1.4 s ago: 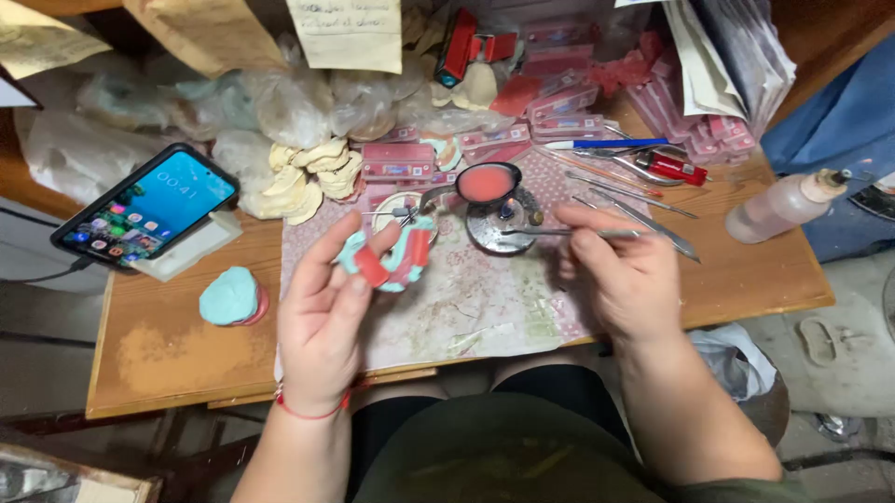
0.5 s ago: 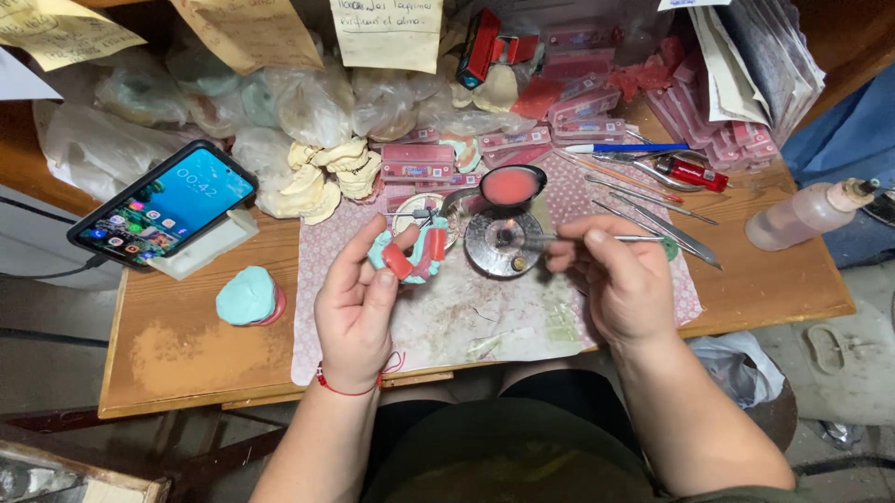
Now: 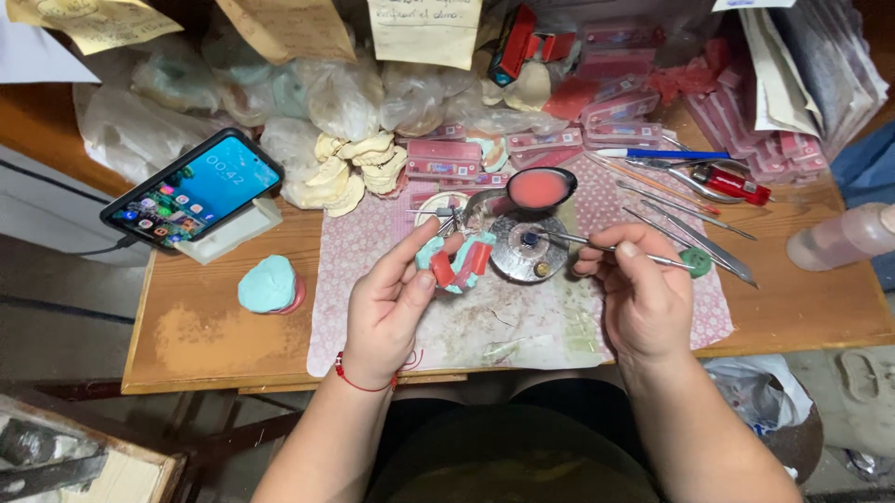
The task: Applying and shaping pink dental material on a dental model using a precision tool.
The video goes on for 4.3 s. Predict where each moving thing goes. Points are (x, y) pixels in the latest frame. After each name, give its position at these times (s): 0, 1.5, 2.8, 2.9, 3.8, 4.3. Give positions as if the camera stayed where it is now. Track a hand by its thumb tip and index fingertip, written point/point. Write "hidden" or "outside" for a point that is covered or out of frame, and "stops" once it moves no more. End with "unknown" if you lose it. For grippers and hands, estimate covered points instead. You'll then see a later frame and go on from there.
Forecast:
left hand: (430, 275)/(431, 221) (424, 263)/(432, 222) (436, 278)/(425, 230) (436, 279)/(425, 233) (448, 285)/(440, 242) (449, 285)/(441, 244)

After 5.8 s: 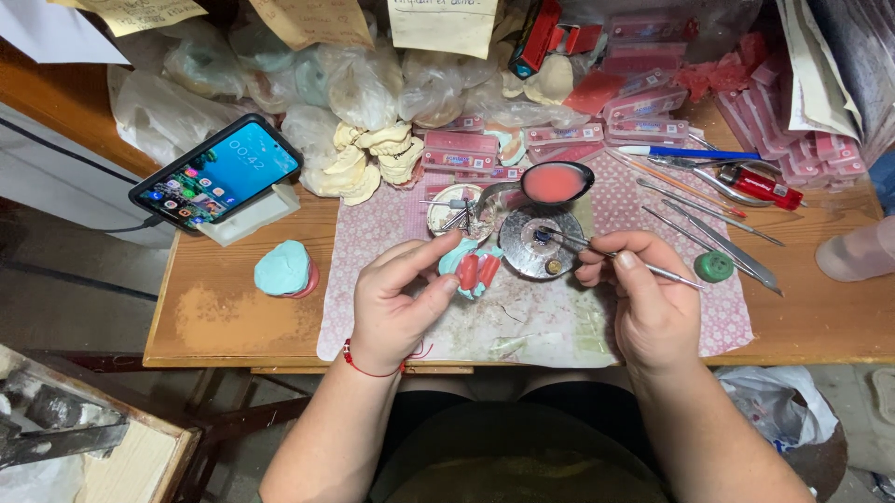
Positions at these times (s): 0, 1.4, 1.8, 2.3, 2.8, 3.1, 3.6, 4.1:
metal wax spatula: (621, 260) (581, 299) (576, 295) (571, 301) (570, 302) (568, 303) (568, 314) (574, 305)
right hand: (619, 259)/(599, 245) (578, 312)/(553, 295) (570, 305)/(544, 286) (574, 311)/(549, 296) (574, 311)/(550, 296) (571, 313)/(545, 298) (568, 323)/(542, 307) (574, 317)/(549, 299)

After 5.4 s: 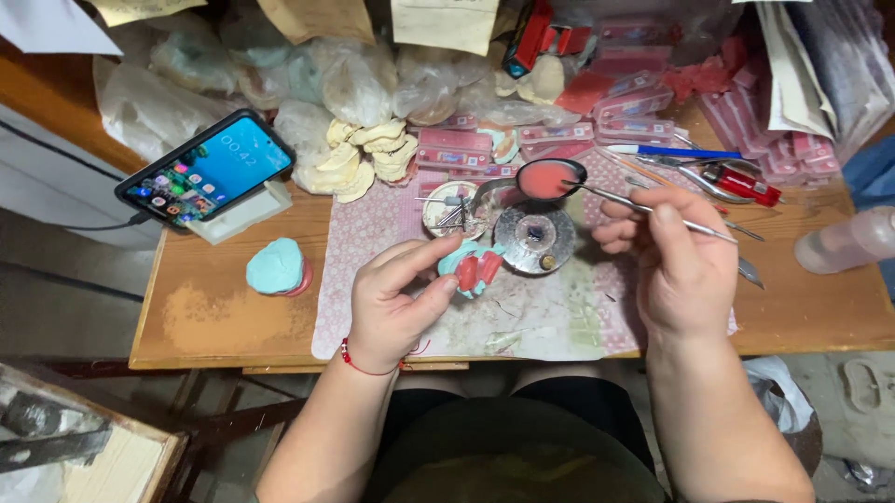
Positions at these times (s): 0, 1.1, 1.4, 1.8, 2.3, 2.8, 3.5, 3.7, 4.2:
metal wax spatula: (649, 211) (635, 241) (637, 221) (625, 220) stops
right hand: (656, 207)/(638, 199) (625, 231)/(603, 227) (628, 214)/(609, 202) (634, 217)/(609, 202) stops

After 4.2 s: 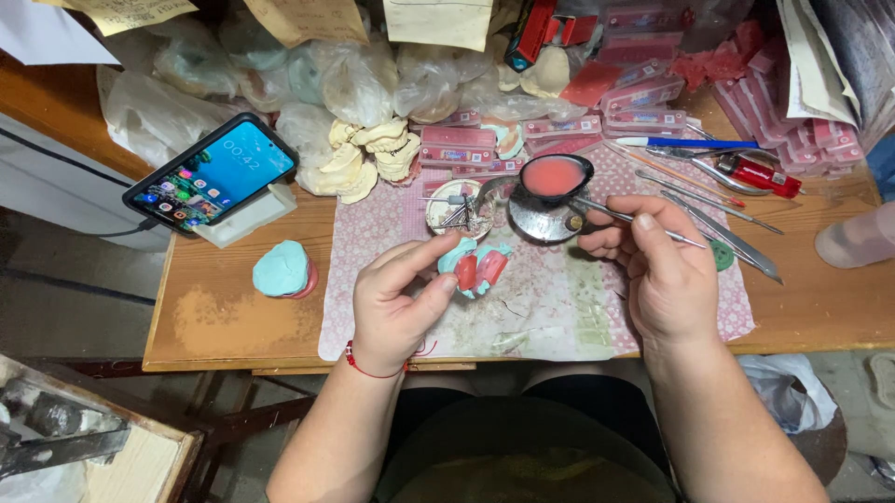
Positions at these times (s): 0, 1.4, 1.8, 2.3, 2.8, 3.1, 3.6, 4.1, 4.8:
metal wax spatula: (633, 219) (632, 211) (631, 211) (631, 213) (630, 213) (639, 208) (630, 213) (618, 251) (573, 285)
right hand: (642, 220)/(616, 200) (645, 214)/(620, 195) (644, 216)/(620, 196) (644, 216)/(620, 196) (642, 218)/(619, 197) (653, 214)/(630, 190) (645, 218)/(620, 196) (621, 254)/(591, 236) (568, 295)/(544, 283)

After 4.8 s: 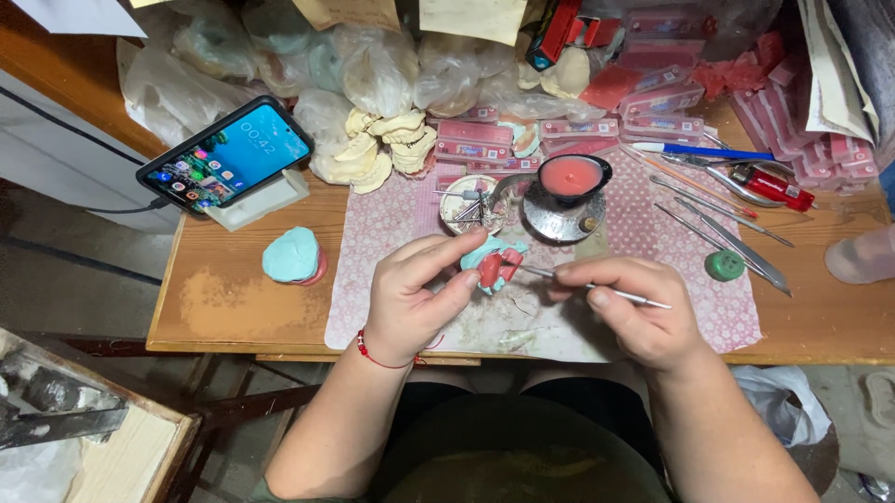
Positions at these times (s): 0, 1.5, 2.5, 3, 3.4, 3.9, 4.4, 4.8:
metal wax spatula: (590, 285) (587, 304) (581, 302) (584, 306) (599, 290) (597, 292) (588, 291) (664, 218)
right hand: (585, 295)/(561, 282) (593, 318)/(561, 301) (586, 317)/(557, 299) (591, 319)/(560, 302) (610, 304)/(579, 283) (601, 306)/(574, 286) (587, 303)/(564, 283) (671, 222)/(659, 207)

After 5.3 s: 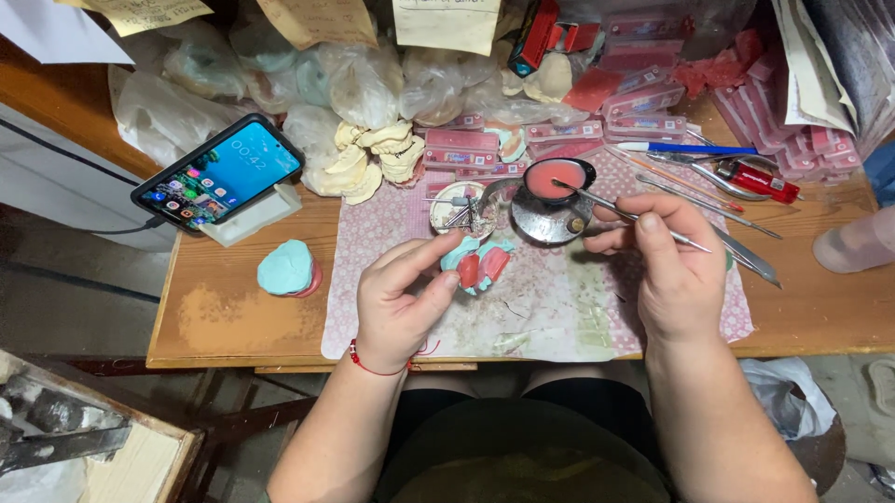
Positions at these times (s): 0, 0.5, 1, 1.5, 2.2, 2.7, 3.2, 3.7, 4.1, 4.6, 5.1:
teal dental model with pink wax: (477, 264) (477, 264) (481, 266) (478, 264) (472, 261) (471, 258) (481, 264) (497, 305) (480, 303) (460, 252) (480, 250)
metal wax spatula: (631, 215) (629, 218) (581, 272) (575, 293) (634, 230) (639, 230) (611, 256) (597, 262) (592, 280) (628, 221) (628, 219)
left hand: (458, 275)/(455, 238) (456, 273)/(457, 240) (468, 277)/(472, 244) (462, 275)/(463, 241) (451, 272)/(449, 236) (447, 269)/(440, 226) (459, 292)/(451, 227) (493, 355)/(462, 219) (501, 339)/(487, 252) (491, 291)/(447, 208) (488, 254)/(479, 218)
right hand: (643, 216)/(626, 205) (643, 221)/(624, 207) (586, 287)/(569, 276) (586, 302)/(561, 289) (646, 238)/(630, 218) (641, 240)/(634, 223) (505, 334)/(573, 286) (514, 338)/(565, 293) (551, 323)/(556, 293) (629, 220)/(611, 206) (631, 218)/(610, 202)

